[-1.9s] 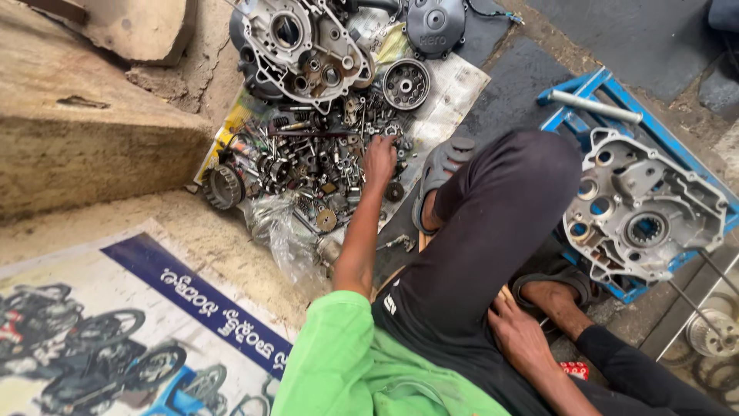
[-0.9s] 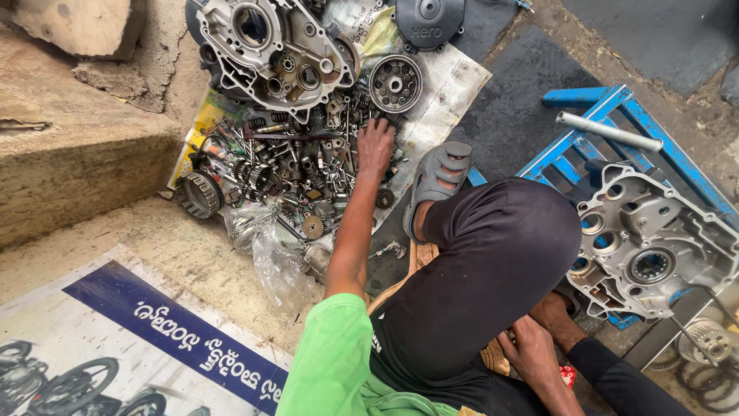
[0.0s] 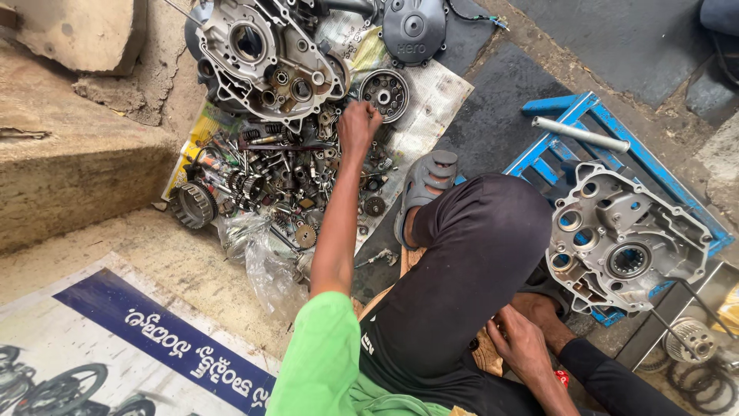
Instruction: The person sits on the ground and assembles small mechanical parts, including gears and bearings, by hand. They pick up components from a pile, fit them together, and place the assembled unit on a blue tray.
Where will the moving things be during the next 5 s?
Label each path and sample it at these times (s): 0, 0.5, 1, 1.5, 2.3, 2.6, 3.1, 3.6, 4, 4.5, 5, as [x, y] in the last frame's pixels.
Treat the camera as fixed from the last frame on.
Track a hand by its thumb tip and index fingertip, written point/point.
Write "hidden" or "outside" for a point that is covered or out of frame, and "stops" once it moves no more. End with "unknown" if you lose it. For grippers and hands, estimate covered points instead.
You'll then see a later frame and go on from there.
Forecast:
left hand: [379, 108]/[372, 108] [368, 89]/[370, 95] [384, 115]/[382, 111] [392, 146]/[382, 144] [387, 144]/[378, 145] [382, 144]/[376, 144] [398, 133]/[389, 131] [386, 111]/[390, 108] [387, 114]/[398, 107] [392, 115]/[395, 106] [405, 159]/[392, 147]

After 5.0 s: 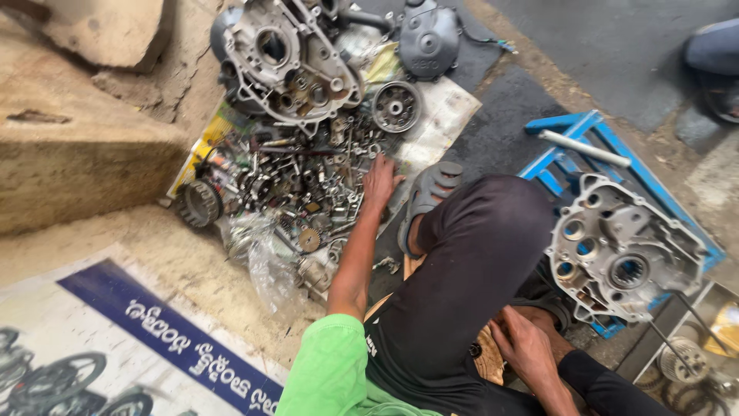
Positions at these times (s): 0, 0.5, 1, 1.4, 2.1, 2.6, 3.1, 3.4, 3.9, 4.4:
small ribbed metal gear: hidden [406, 132] [719, 366] [672, 340] [670, 329] [664, 330] [659, 336] [640, 322] [644, 329] [634, 329]
left hand: [409, 173]/[397, 161] [406, 140]/[410, 124] [718, 347]/[709, 363] [659, 342]/[645, 342] [648, 325]/[656, 326] [646, 326]/[633, 326] [636, 329]/[638, 329] [640, 309]/[613, 319] [658, 314]/[636, 339] [638, 300]/[605, 328]
right hand: [493, 324]/[496, 311] [540, 323]/[550, 302] outside/[712, 374] [713, 383]/[702, 361] [673, 367]/[716, 349] [658, 360]/[705, 345] [641, 342]/[700, 340] [625, 335]/[665, 327] [668, 355]/[683, 332] [638, 342]/[654, 323]

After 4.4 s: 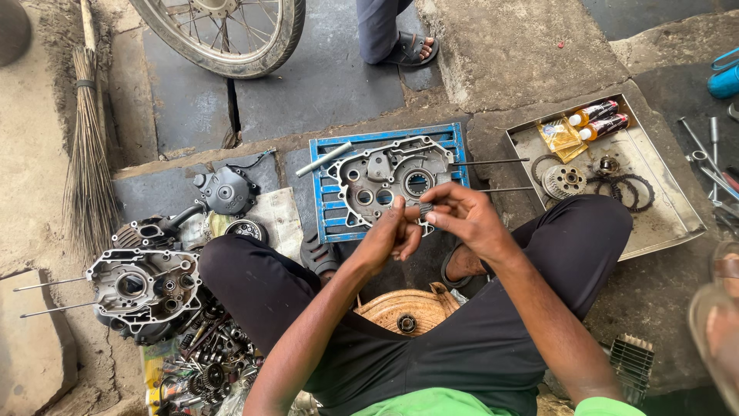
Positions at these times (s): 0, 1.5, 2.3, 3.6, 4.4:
left hand: [397, 198]/[427, 227] [420, 220]/[411, 178] [414, 211]/[403, 181] [422, 224]/[412, 179] [413, 209]/[405, 186]

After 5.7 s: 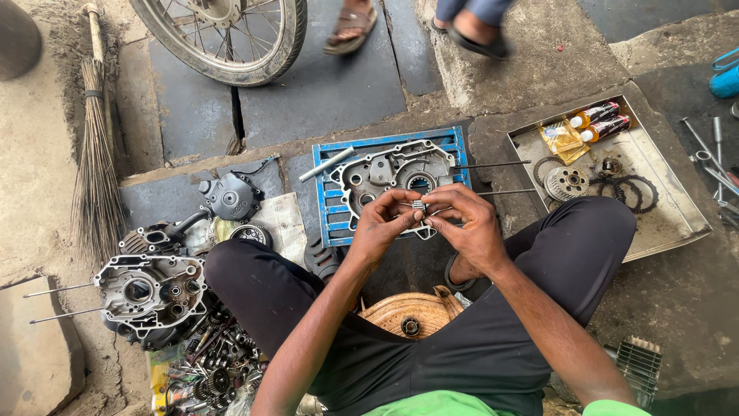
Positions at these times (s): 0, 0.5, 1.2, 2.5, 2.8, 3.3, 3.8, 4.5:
left hand: [418, 215]/[418, 199] [420, 217]/[421, 201] [417, 216]/[417, 198] [430, 226]/[427, 199] [431, 226]/[428, 203] [432, 227]/[428, 203] [421, 219]/[424, 200] [418, 218]/[418, 203]
right hand: [429, 221]/[424, 201] [428, 224]/[424, 202] [430, 222]/[429, 201] [433, 210]/[427, 211] [429, 211]/[425, 212] [433, 208]/[427, 215] [432, 211]/[429, 200] [428, 220]/[427, 205]

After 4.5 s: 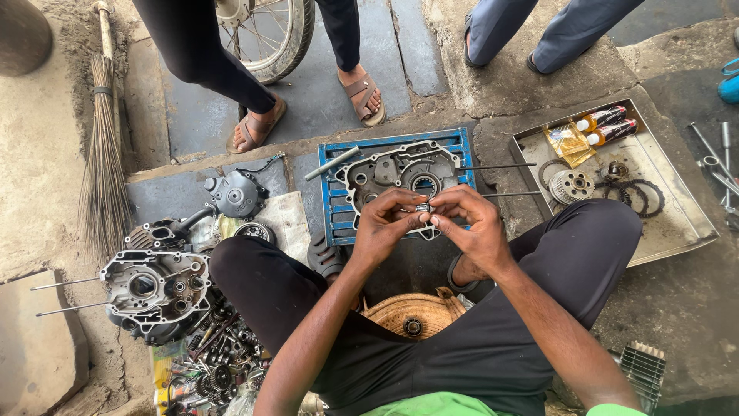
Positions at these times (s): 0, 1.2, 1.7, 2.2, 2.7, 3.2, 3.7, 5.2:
left hand: [424, 218]/[424, 203] [418, 212]/[423, 201] [420, 217]/[417, 189] [420, 210]/[421, 192] [425, 216]/[425, 192] [422, 215]/[411, 180] [420, 212]/[420, 188] [282, 162]/[277, 156]

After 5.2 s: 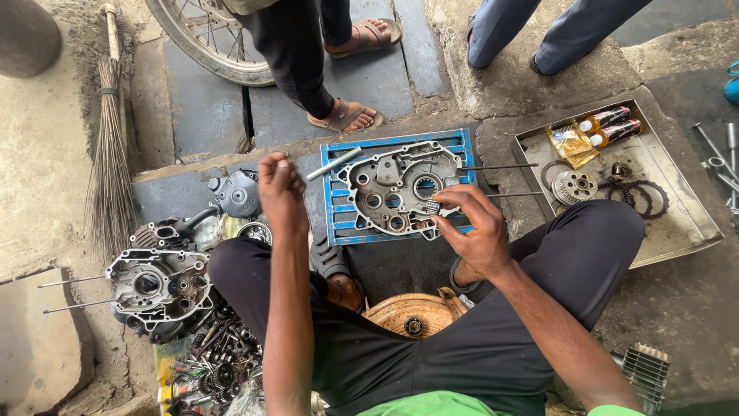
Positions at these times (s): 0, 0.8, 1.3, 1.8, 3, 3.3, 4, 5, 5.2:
left hand: [287, 162]/[281, 155] [341, 168]/[349, 156] [422, 220]/[424, 201] [418, 222]/[419, 204] [414, 222]/[416, 203] [413, 220]/[415, 202] [394, 201]/[393, 190] [417, 217]/[421, 199] [416, 216]/[418, 200]

